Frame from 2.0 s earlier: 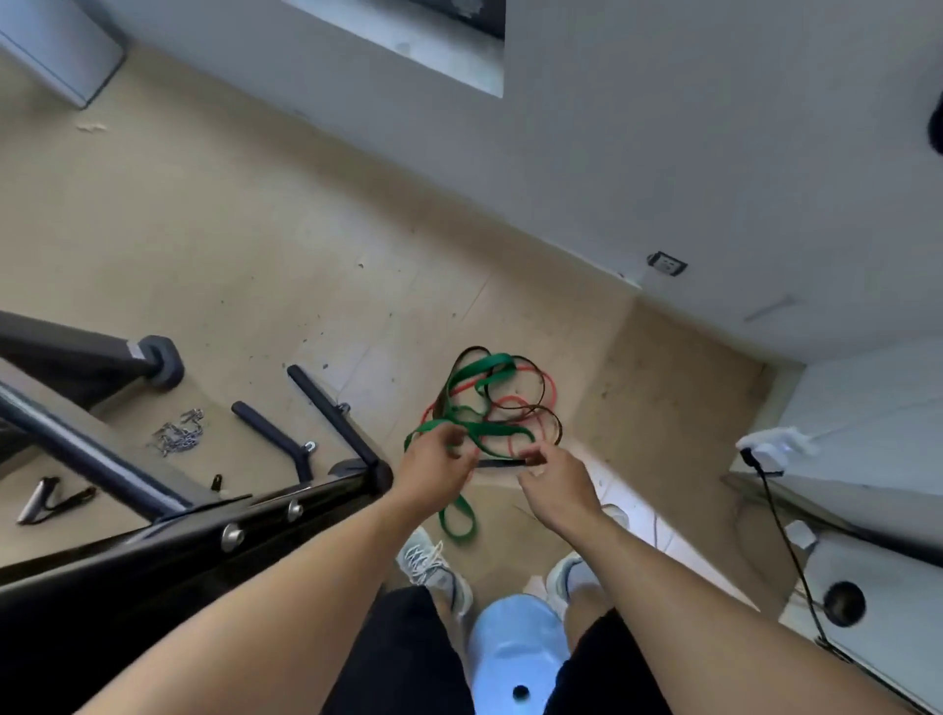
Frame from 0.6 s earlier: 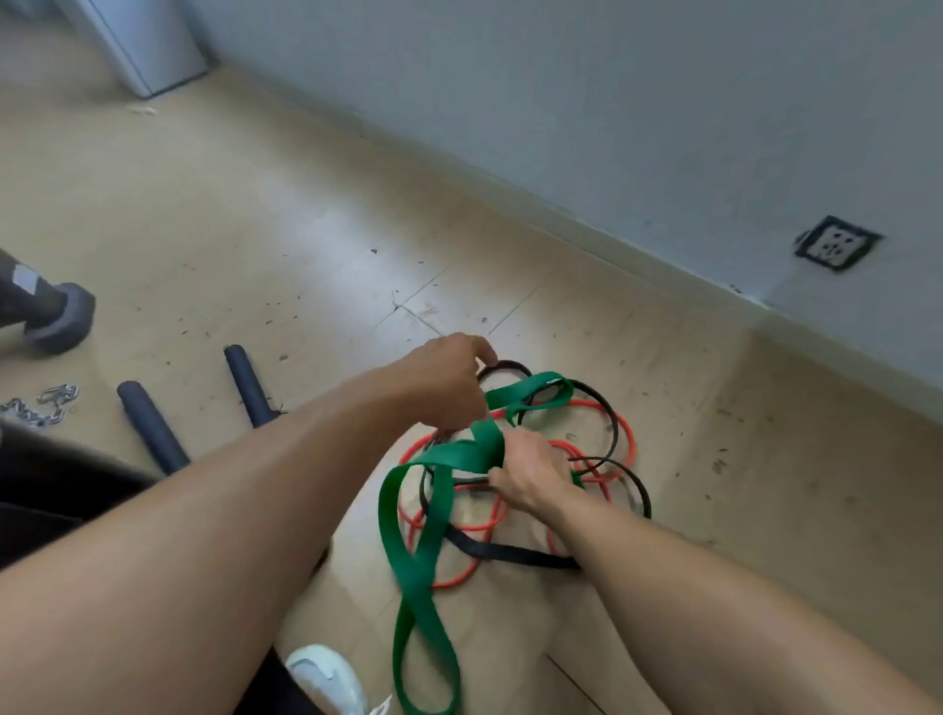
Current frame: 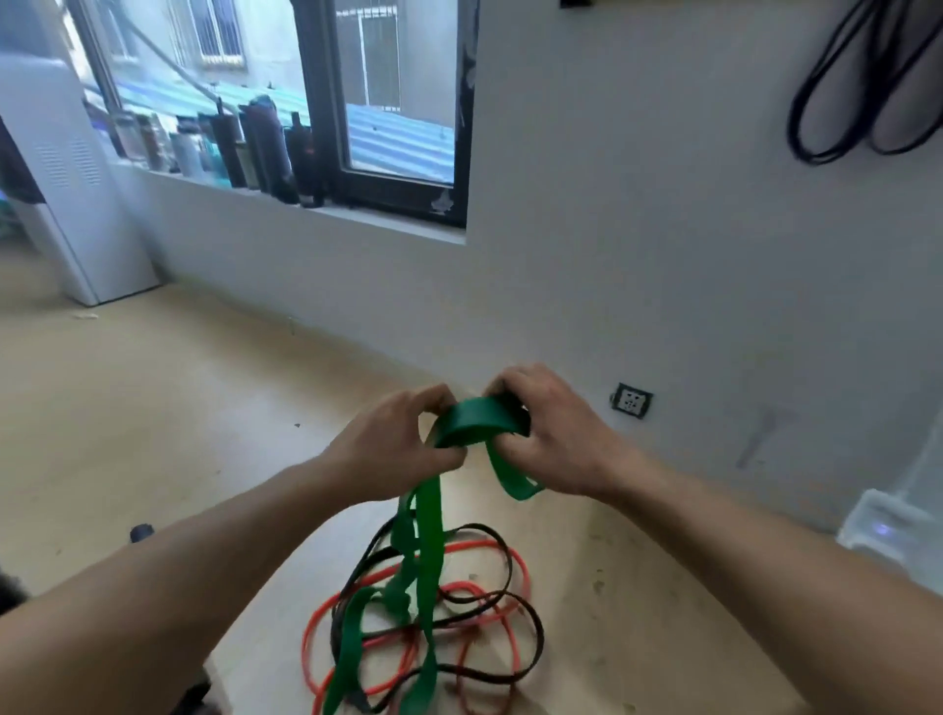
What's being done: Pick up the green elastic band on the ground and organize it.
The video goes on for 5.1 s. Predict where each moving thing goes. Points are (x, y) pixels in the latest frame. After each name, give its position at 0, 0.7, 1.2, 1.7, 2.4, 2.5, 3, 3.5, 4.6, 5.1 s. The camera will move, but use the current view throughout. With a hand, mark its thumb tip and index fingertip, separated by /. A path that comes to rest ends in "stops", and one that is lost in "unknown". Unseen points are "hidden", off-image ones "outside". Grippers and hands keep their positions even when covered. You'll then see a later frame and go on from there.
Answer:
green elastic band: (457, 427) (492, 406) (441, 458) (466, 423) (478, 392) (482, 380) (475, 424) (475, 489) (492, 495) (503, 456)
left hand: (466, 449)/(457, 429) (480, 473)/(474, 459) (483, 455)/(464, 414) (486, 475)/(467, 459) (455, 481)/(450, 455) (451, 460)/(442, 439) (490, 441)/(475, 428) (498, 470)/(489, 405) (410, 372)/(381, 354) (399, 471)/(366, 403)
right hand: (495, 434)/(490, 410) (539, 378)/(549, 361) (476, 513)/(478, 476) (509, 397)/(511, 393) (495, 419)/(491, 397) (504, 415)/(502, 390) (480, 508)/(472, 474) (438, 543)/(440, 491) (474, 515)/(461, 497) (491, 485)/(502, 454)

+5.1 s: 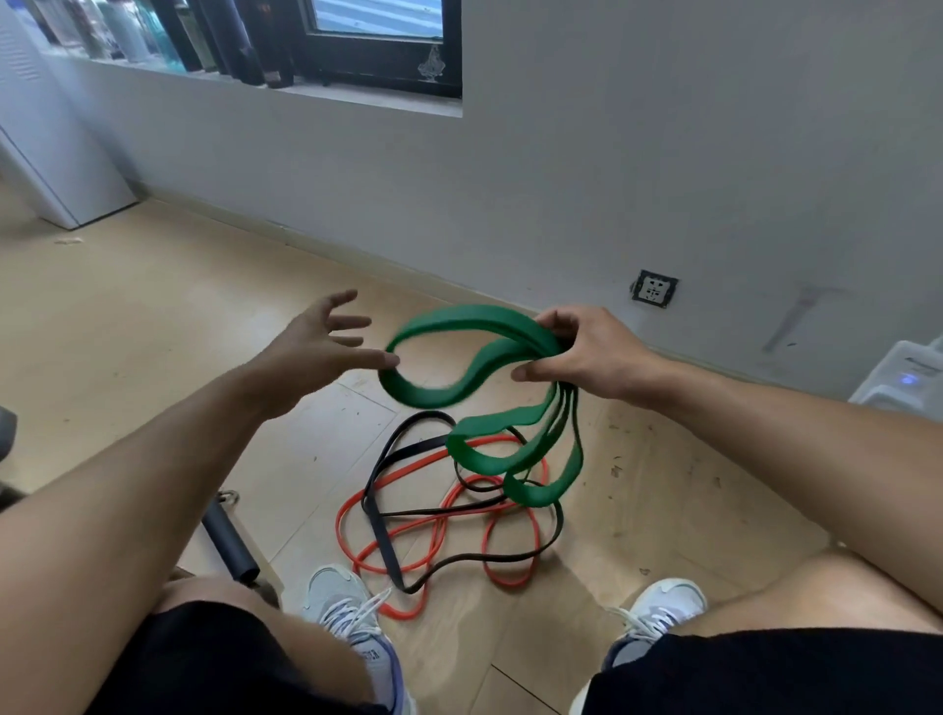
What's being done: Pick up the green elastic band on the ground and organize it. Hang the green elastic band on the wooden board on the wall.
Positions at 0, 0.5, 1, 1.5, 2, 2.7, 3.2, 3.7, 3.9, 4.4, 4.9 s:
green elastic band: (523, 342) (490, 369) (466, 357) (479, 380) (478, 380) (487, 361) (539, 271) outside outside outside outside
left hand: (408, 364)/(366, 297) (505, 408)/(483, 371) (451, 385)/(441, 372) (483, 415)/(467, 400) (484, 407)/(473, 379) (486, 381)/(479, 356) (524, 288)/(501, 278) outside outside outside outside
right hand: (511, 375)/(521, 343) (487, 414)/(497, 348) (511, 405)/(495, 366) (507, 417)/(498, 385) (496, 423)/(484, 382) (494, 388)/(493, 354) (549, 308)/(563, 280) outside outside outside outside

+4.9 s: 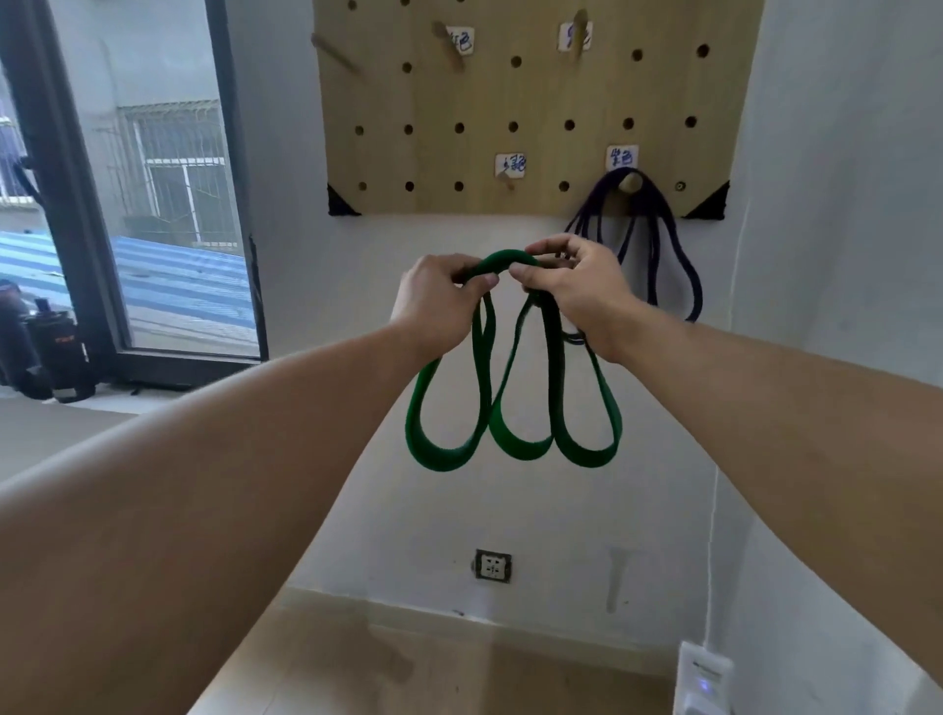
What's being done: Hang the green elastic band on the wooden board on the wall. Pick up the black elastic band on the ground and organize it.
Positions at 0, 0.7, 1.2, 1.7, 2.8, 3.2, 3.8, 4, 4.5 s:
green elastic band: (504, 262) (515, 224) (512, 252) (504, 258) (508, 245) (489, 245) hidden hidden hidden
left hand: (494, 270)/(496, 266) (484, 197)/(495, 183) (491, 242)/(486, 178) (493, 259)/(493, 190) (508, 285)/(497, 211) (462, 411)/(444, 340) outside outside outside
right hand: (512, 271)/(524, 255) (510, 173)/(517, 167) (522, 177)/(508, 153) (522, 180)/(514, 175) (529, 241)/(518, 176) (518, 335)/(489, 287) outside outside outside

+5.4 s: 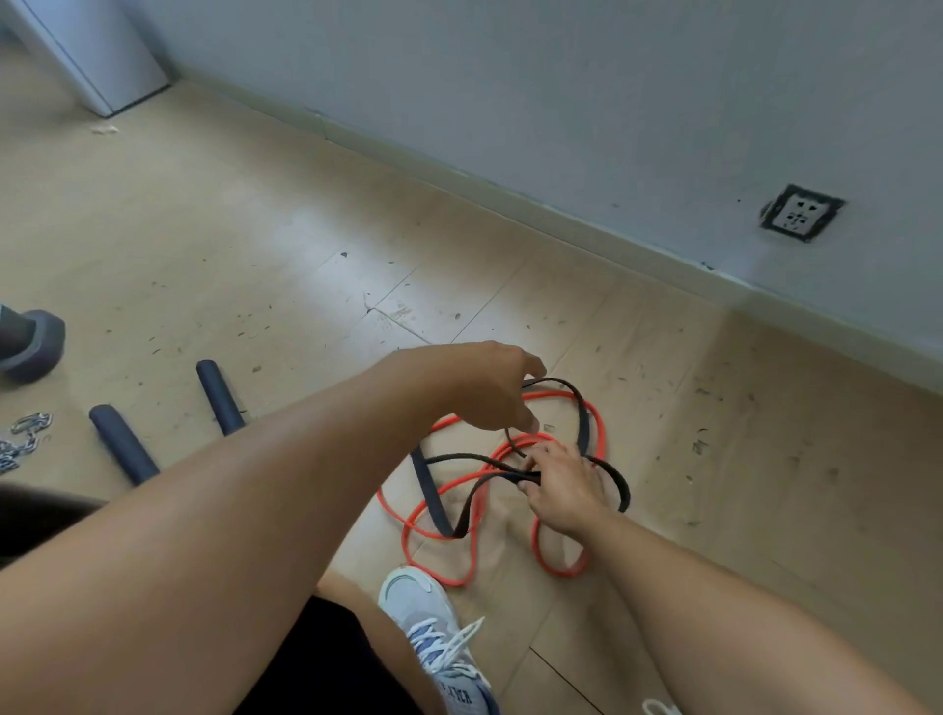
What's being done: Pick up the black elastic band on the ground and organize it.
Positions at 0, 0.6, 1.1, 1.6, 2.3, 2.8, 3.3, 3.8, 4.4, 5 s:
black elastic band: (516, 473) (583, 403) (682, 371) (689, 365) (680, 339) (697, 258) (692, 249) (638, 301) (644, 355) (707, 326)
red elastic band: (483, 484) (521, 496) (600, 510) (626, 545) (659, 665) stops
left hand: (541, 421)/(542, 365) (581, 415)/(594, 330) (687, 413)/(665, 371) (695, 388)/(680, 358) (684, 376)/(675, 341) (698, 306)/(675, 284) (644, 323)/(612, 306) (706, 213)/(699, 219) (379, 136)/(384, 126) (724, 318)/(714, 225)
right hand: (521, 480)/(525, 470) (616, 385)/(588, 395) (709, 397)/(682, 377) (700, 393)/(667, 356) (699, 365)/(689, 339) (734, 281)/(724, 246) (770, 274)/(780, 217) (695, 345)/(686, 273) (678, 432)/(683, 415) (675, 258)/(747, 201)

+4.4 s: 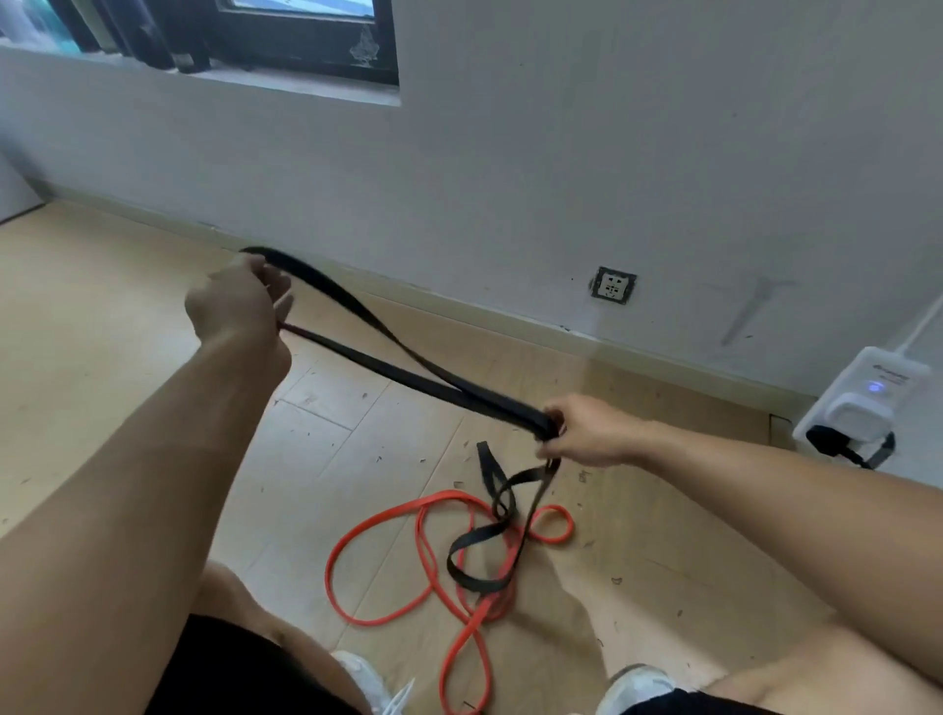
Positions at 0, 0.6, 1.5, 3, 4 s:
black elastic band: (494, 402) (512, 376) (492, 305) (398, 272) (356, 288)
left hand: (269, 268)/(272, 263) (515, 369)/(507, 311) (471, 351)/(453, 317) (384, 232)/(364, 226) (326, 245)/(307, 245)
right hand: (537, 458)/(538, 444) (486, 335)/(514, 298) (520, 338)/(516, 301) (583, 440)/(580, 439) (610, 429)/(609, 406)

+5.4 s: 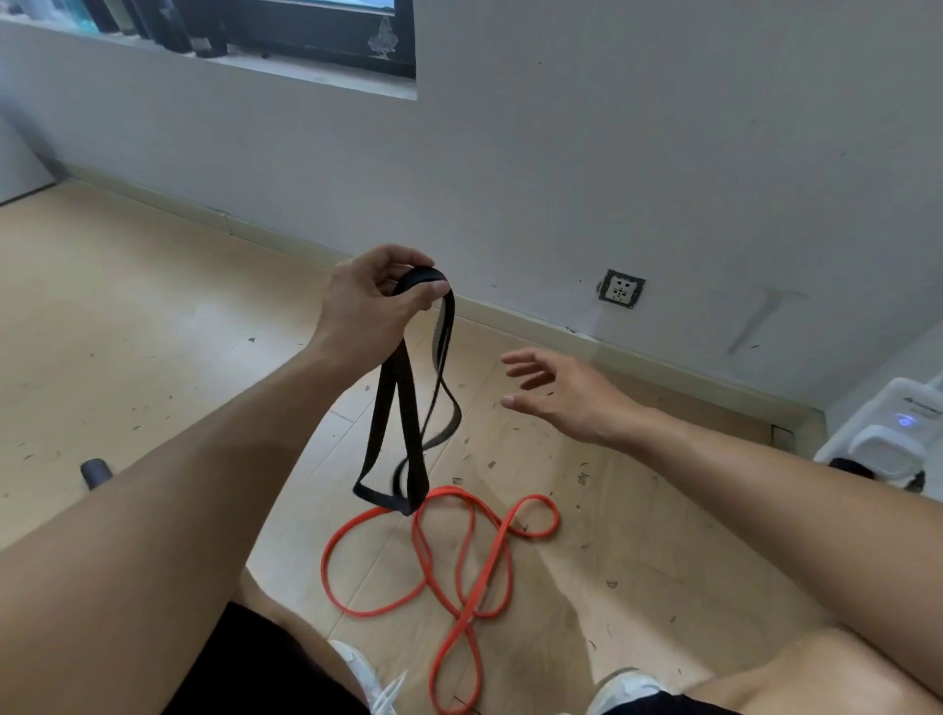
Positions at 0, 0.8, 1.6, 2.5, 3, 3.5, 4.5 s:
black elastic band: (410, 369) (474, 388) (491, 409) (493, 412) (490, 416) (481, 396) (531, 403)
left hand: (443, 290)/(429, 271) (491, 307)/(477, 282) (506, 336)/(491, 304) (519, 343)/(506, 310) (521, 322)/(505, 295) (511, 294)/(492, 272) (508, 428)/(503, 330)
right hand: (499, 399)/(500, 359) (494, 373)/(490, 361) (485, 414)/(487, 389) (474, 435)/(468, 404) (451, 439)/(465, 415) (445, 416)/(452, 408) (511, 406)/(510, 387)

